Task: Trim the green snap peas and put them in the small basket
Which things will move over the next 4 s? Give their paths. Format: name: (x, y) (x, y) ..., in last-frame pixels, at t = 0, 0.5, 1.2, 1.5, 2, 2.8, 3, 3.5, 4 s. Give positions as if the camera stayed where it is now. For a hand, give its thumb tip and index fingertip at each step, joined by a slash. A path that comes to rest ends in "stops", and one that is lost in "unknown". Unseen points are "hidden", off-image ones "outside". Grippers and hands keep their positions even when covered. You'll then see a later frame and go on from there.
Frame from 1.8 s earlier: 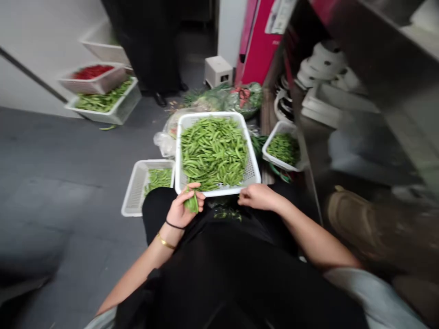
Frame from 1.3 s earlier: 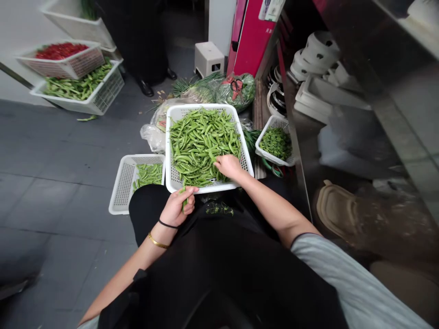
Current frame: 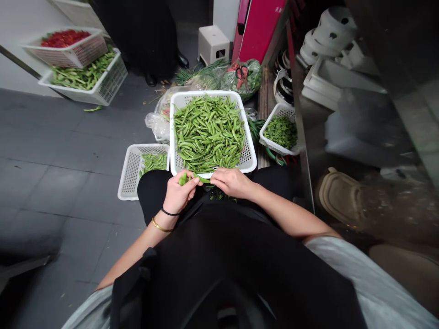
handful of green snap peas: (183, 180) (196, 180) (188, 189) (198, 184) (196, 192) (183, 183) (184, 187) stops
green snap pea pod: (204, 180) (212, 186) hidden hidden hidden hidden hidden hidden hidden
green snap pea pod: hidden hidden hidden (211, 174) (208, 201) (204, 186) (205, 188) (199, 191) hidden
left hand: (200, 179)/(196, 181) (209, 179)/(209, 181) (197, 173)/(195, 184) (209, 173)/(209, 171) (207, 189)/(209, 195) (198, 181)/(197, 182) (202, 186)/(201, 186) (200, 179)/(195, 183) (196, 179)/(198, 174)
right hand: (212, 181)/(213, 182) (220, 174)/(220, 180) (223, 147)/(224, 149) (216, 168)/(218, 171) (210, 185)/(210, 185) (225, 184)/(223, 180) (210, 190)/(213, 194) (217, 188)/(220, 192) (227, 157)/(226, 154)

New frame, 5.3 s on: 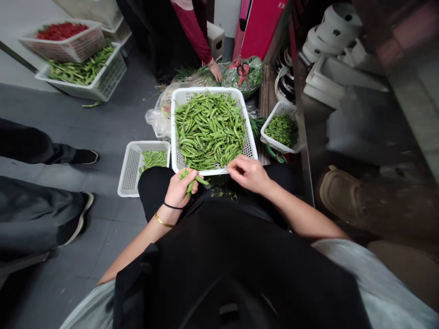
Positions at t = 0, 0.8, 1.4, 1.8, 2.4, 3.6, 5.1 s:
handful of green snap peas: (187, 181) (201, 186) (187, 183) (196, 186) (194, 185) (188, 181) (184, 180)
green snap pea pod: (202, 180) (211, 187) hidden hidden hidden hidden hidden
left hand: (199, 172)/(197, 175) (214, 183)/(208, 187) (197, 175)/(194, 178) (209, 179)/(208, 179) (206, 172)/(206, 176) (203, 172)/(200, 171) (193, 174)/(195, 170)
right hand: (229, 169)/(229, 174) (215, 179)/(215, 181) (223, 152)/(224, 152) (223, 152)/(224, 152) (216, 192)/(216, 193) (234, 170)/(234, 174) (215, 152)/(213, 150)

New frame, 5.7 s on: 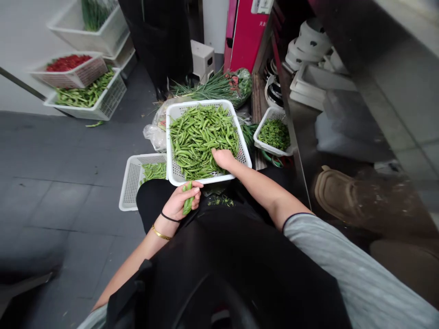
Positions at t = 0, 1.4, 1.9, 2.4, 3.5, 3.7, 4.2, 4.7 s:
handful of green snap peas: (187, 198) (181, 195) (188, 194) (178, 189) (186, 199) (190, 199) (193, 201) (188, 203)
green snap pea pod: hidden hidden hidden hidden (201, 189) (204, 193) (206, 197) (200, 202)
left hand: (200, 190)/(201, 186) (193, 184)/(185, 185) (202, 194)/(196, 185) (187, 179)/(184, 182) (197, 184)/(197, 188) (203, 188)/(203, 188) (208, 197)/(209, 193) (204, 201)/(206, 198)
right hand: (217, 155)/(216, 152) (221, 182)/(220, 177) (211, 184)/(215, 190) (227, 193)/(228, 192) (207, 193)/(209, 191) (208, 202)/(214, 200) (212, 207)/(214, 209) (212, 197)/(210, 191)

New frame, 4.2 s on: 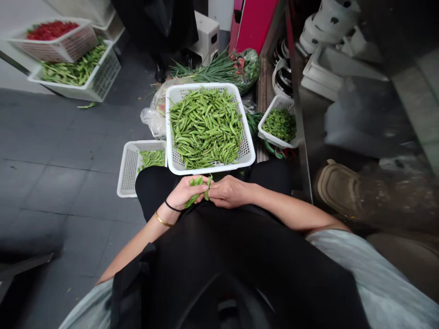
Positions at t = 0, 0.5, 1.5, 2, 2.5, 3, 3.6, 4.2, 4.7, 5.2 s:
handful of green snap peas: (194, 191) (189, 193) (129, 164) hidden hidden hidden hidden hidden hidden hidden
green snap pea pod: hidden hidden hidden hidden (207, 193) (207, 181) (208, 193) (178, 173) hidden hidden
left hand: (210, 187)/(211, 183) (205, 190)/(207, 188) (138, 152)/(141, 152) (203, 174)/(207, 177) (210, 189)/(209, 185) (205, 180)/(198, 178) (211, 197)/(207, 198) (178, 163)/(183, 164) (195, 167)/(197, 169) (209, 180)/(205, 186)
right hand: (213, 197)/(215, 199) (214, 187)/(211, 181) (219, 157)/(221, 156) (209, 187)/(203, 187) (215, 179)/(215, 180) (224, 167)/(224, 171) (214, 192)/(219, 194) (227, 188)/(225, 182) (216, 157)/(220, 157) (208, 197)/(213, 195)

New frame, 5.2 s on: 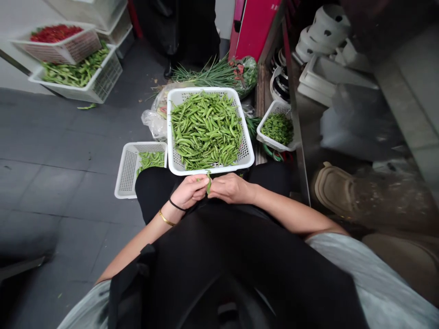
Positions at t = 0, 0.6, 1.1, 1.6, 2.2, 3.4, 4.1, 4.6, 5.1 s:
green snap pea pod: (209, 183) (201, 201) (181, 172) hidden hidden hidden hidden hidden hidden
green snap pea pod: hidden hidden hidden hidden hidden hidden hidden (208, 180) (210, 191)
left hand: (209, 180)/(206, 186) (212, 194)/(211, 201) (185, 162)/(192, 167) (200, 171)/(199, 177) (205, 174)/(208, 180) (216, 189)/(216, 190) (205, 180)/(206, 180) (206, 174)/(209, 176) (209, 181)/(211, 186)
right hand: (208, 197)/(213, 195) (216, 191)/(217, 192) (221, 188)/(220, 189) (210, 152)/(209, 151) (216, 188)/(219, 188) (217, 178)/(217, 187) (206, 157)/(206, 156) (214, 186)/(215, 183) (212, 176)/(215, 180)

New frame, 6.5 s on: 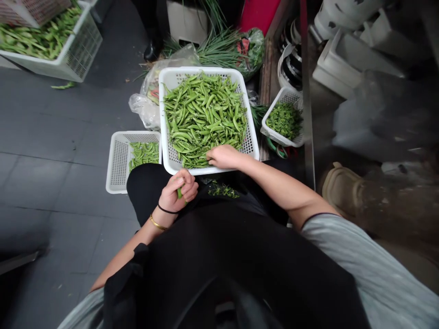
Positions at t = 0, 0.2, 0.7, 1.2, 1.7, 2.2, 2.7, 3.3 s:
green snap pea pod: hidden hidden hidden hidden hidden (209, 205) (209, 214) (221, 190)
small bunch of green snap peas: (180, 192) (185, 199) (196, 196) (192, 194) (192, 194) (199, 194) (205, 199) (205, 198)
left hand: (186, 180)/(189, 184) (196, 178)/(195, 187) (208, 180)/(212, 180) (205, 179)/(207, 180) (204, 176)/(207, 179) (214, 196)/(211, 202) (217, 208)/(211, 211) (222, 198)/(224, 197)
right hand: (212, 162)/(212, 161) (207, 164)/(207, 161) (224, 149)/(221, 148) (214, 150)/(214, 149) (218, 157)/(217, 160) (229, 180)/(229, 182) (215, 201)/(210, 194) (229, 195)/(229, 193)

